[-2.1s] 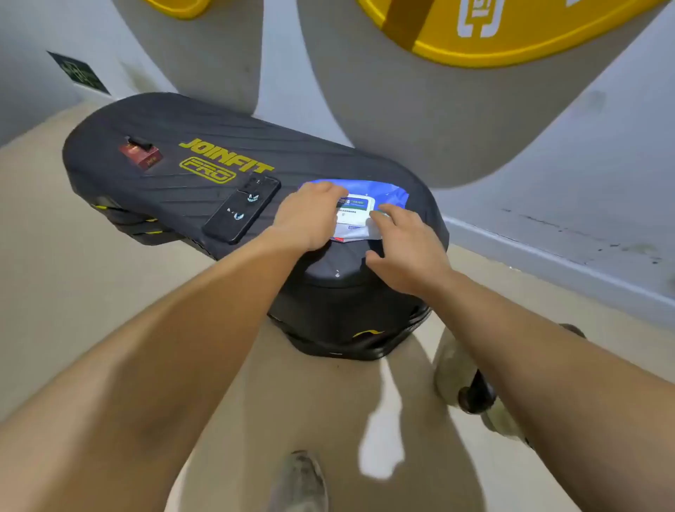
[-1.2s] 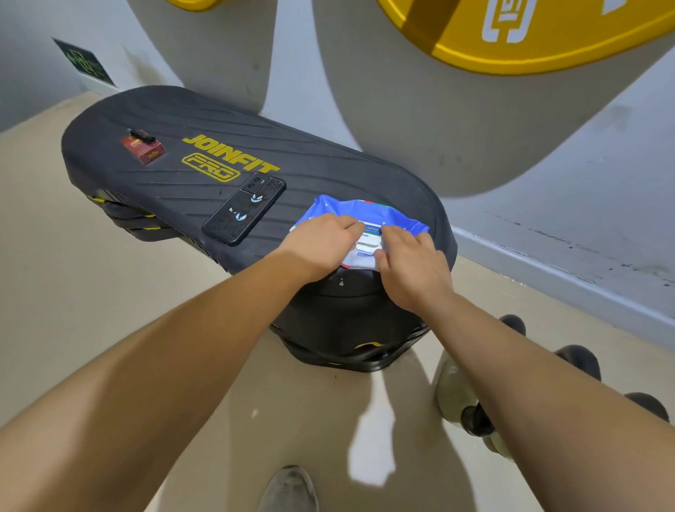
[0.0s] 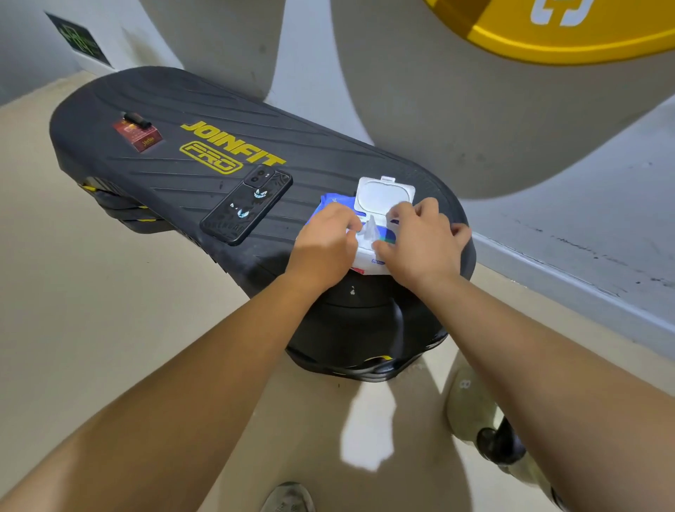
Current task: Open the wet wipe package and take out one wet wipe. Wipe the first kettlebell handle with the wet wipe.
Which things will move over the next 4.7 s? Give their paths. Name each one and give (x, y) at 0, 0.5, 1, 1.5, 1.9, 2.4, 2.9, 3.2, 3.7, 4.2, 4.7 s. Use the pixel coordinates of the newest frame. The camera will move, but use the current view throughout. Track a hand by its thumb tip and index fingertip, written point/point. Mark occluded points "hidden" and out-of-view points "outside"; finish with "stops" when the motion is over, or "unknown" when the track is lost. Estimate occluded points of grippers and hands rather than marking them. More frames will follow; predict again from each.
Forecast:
blue and white wet wipe package: (369, 236) (366, 239) (378, 240) (370, 240) (370, 240) (371, 238) (372, 234) (349, 216) stops
white wet wipe: (370, 230) (378, 216) (467, 189) (425, 269) (431, 275) (426, 295) (433, 281) (560, 350) hidden hidden (563, 419)
left hand: (346, 232)/(354, 229) (367, 244)/(357, 221) (369, 235)/(358, 216) (333, 197)/(330, 179) (344, 224)/(344, 210) (363, 241)/(354, 232) (371, 245)/(367, 233) (582, 284)/(611, 287) unknown
right hand: (382, 238)/(394, 215) (393, 201)/(385, 203) (496, 150)/(494, 138) (415, 216)/(425, 197) (409, 227)/(390, 225) (413, 258)/(382, 246) (442, 251)/(419, 218) (554, 263)/(540, 226) unknown

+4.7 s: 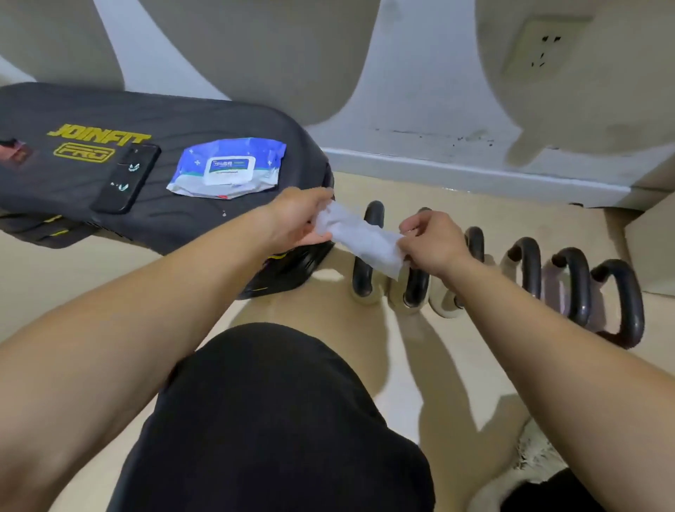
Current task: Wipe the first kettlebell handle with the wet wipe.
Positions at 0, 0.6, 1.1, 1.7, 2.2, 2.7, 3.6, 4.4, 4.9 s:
white wet wipe: (361, 238) (366, 247) (366, 245) (368, 246) (368, 246) (369, 239) (371, 226) (363, 285) (363, 273)
left hand: (337, 197)/(333, 210) (355, 245)/(355, 242) (353, 252)/(352, 257) (362, 253)/(362, 239) (359, 237)/(365, 236) (365, 235)/(361, 232) (367, 226)/(363, 221) (359, 296)/(350, 285) (354, 278)/(351, 269)
right hand: (408, 242)/(400, 232) (389, 242)/(388, 238) (376, 248)/(368, 241) (371, 236)/(363, 240) (375, 247)/(365, 250) (373, 251)/(370, 242) (374, 229)/(369, 232) (362, 297)/(370, 287) (363, 279)/(367, 275)

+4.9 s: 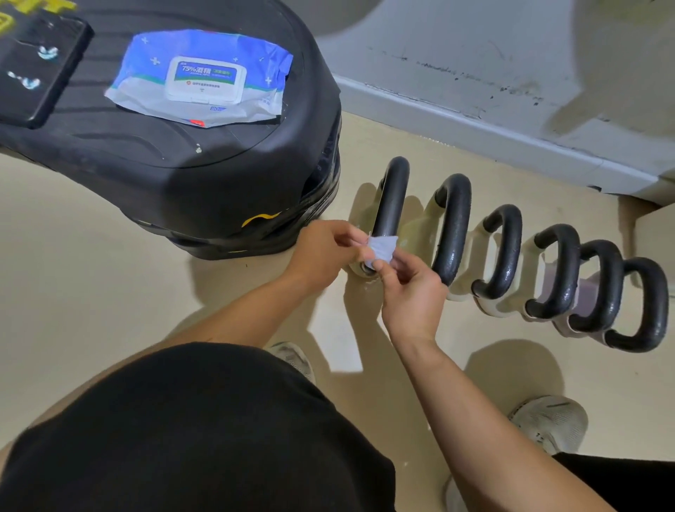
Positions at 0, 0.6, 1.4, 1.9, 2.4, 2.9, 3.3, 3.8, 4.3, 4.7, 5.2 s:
white wet wipe: (381, 249) (393, 196) (386, 168) (401, 157) (401, 162) (392, 208) (382, 253) (379, 260) (376, 262) (380, 271) (378, 270)
left hand: (368, 255)/(367, 244) (375, 200)/(380, 196) (380, 140)/(399, 166) (382, 116)/(405, 156) (375, 131)/(396, 160) (390, 201)/(380, 208) (376, 249)/(370, 244) (364, 268)/(362, 265) (357, 271)/(361, 257) (352, 267)/(359, 260) (357, 270)/(360, 265)
right hand: (381, 258)/(384, 251) (401, 224)/(397, 206) (446, 137)/(396, 160) (445, 137)/(401, 158) (443, 144)/(405, 155) (409, 215)/(390, 220) (390, 265)/(391, 252) (392, 259)/(386, 272) (394, 267)/(387, 268) (387, 276)/(382, 279) (388, 271)/(387, 276)

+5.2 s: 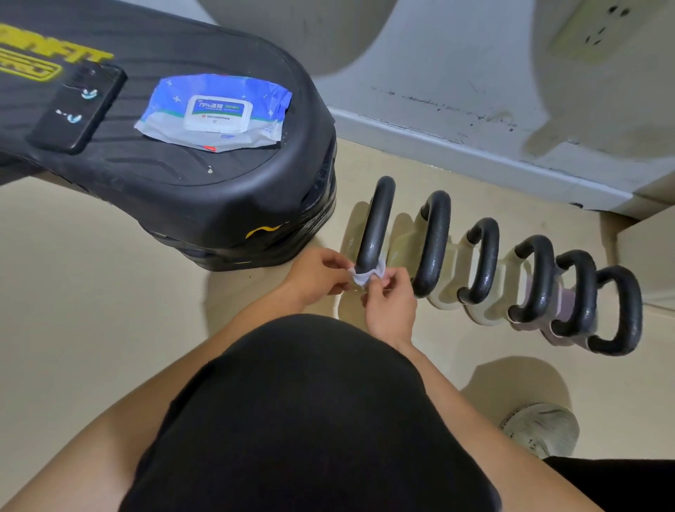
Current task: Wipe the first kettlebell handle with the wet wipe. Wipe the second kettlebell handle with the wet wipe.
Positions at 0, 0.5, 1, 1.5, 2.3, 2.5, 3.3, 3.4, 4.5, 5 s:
white wet wipe: (367, 276) (419, 238) (463, 233) (440, 237) (435, 240) (435, 239) (443, 238) (439, 234) (437, 257) (431, 274)
left hand: (348, 276)/(350, 271) (393, 271)/(408, 235) (414, 216)/(425, 218) (428, 231)/(428, 244) (421, 236)/(421, 260) (427, 231)/(427, 256) (433, 225)/(436, 234) (442, 231)/(437, 229) (424, 259)/(429, 254) (416, 279)/(420, 279)
right hand: (376, 276)/(375, 281) (438, 234)/(422, 239) (482, 235)/(495, 230) (461, 231)/(452, 233) (443, 233)/(429, 234) (455, 224)/(440, 228) (440, 256)/(434, 248) (441, 256)/(441, 246) (440, 260)/(441, 247) (433, 285)/(439, 271)

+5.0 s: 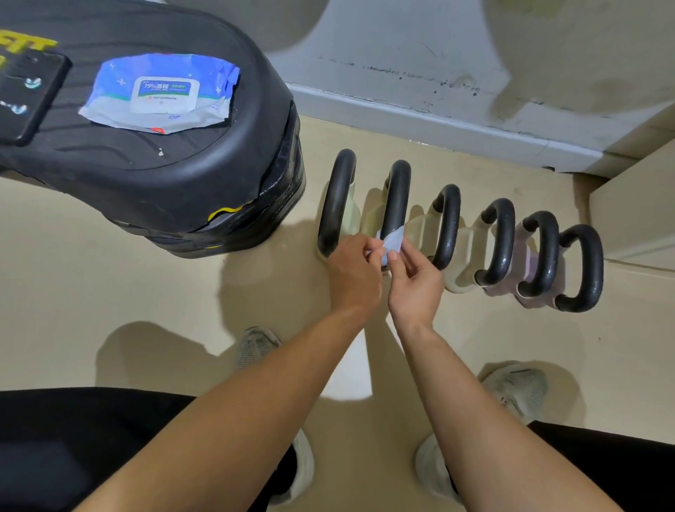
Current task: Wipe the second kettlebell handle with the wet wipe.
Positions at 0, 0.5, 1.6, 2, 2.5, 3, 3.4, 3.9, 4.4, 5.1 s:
white wet wipe: (391, 243) (384, 260) (384, 268) (390, 252) (390, 249) (400, 196) (404, 163) (412, 178) (402, 159) (400, 195)
left hand: (376, 249)/(379, 249) (366, 261)/(371, 259) (371, 264)/(371, 261) (371, 235)/(376, 232) (393, 251)/(383, 230) (385, 188)/(393, 189) (383, 157)/(394, 154) (394, 136)/(399, 166) (378, 121)/(403, 162) (373, 176)/(406, 189)
right hand: (394, 254)/(402, 240) (398, 272)/(393, 266) (399, 266)/(394, 262) (405, 245)/(401, 243) (406, 240)/(405, 231) (414, 195)/(411, 190) (405, 182)/(389, 164) (438, 152)/(403, 163) (439, 149)/(401, 161) (445, 189)/(408, 187)

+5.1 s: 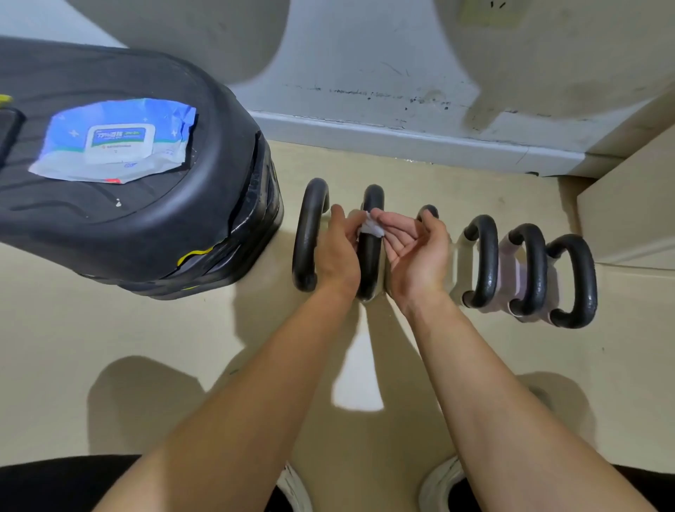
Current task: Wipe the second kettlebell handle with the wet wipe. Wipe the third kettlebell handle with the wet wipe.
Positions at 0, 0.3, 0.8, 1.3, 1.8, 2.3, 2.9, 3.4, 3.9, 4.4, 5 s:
white wet wipe: (371, 226) (369, 246) (379, 187) (370, 249) (382, 317) (434, 321) (442, 240) (435, 237) (424, 239) (430, 232) (442, 231)
left hand: (341, 208)/(377, 220) (345, 222)/(382, 239) (349, 153)/(379, 185) (371, 250)/(364, 238) (371, 311)/(372, 315) (443, 310)/(433, 295) (427, 249)/(428, 247) (421, 242)/(424, 250) (414, 245)/(411, 247) (419, 230)/(420, 233) (434, 239)/(433, 255)
right hand: (418, 215)/(379, 218) (412, 234)/(374, 233) (410, 163)/(375, 181) (407, 236)/(380, 240) (408, 316)/(397, 292) (484, 301)/(471, 293) (477, 242)/(476, 221) (440, 251)/(435, 258) (443, 231)/(417, 239) (441, 271)/(431, 268) (457, 255)/(456, 244)

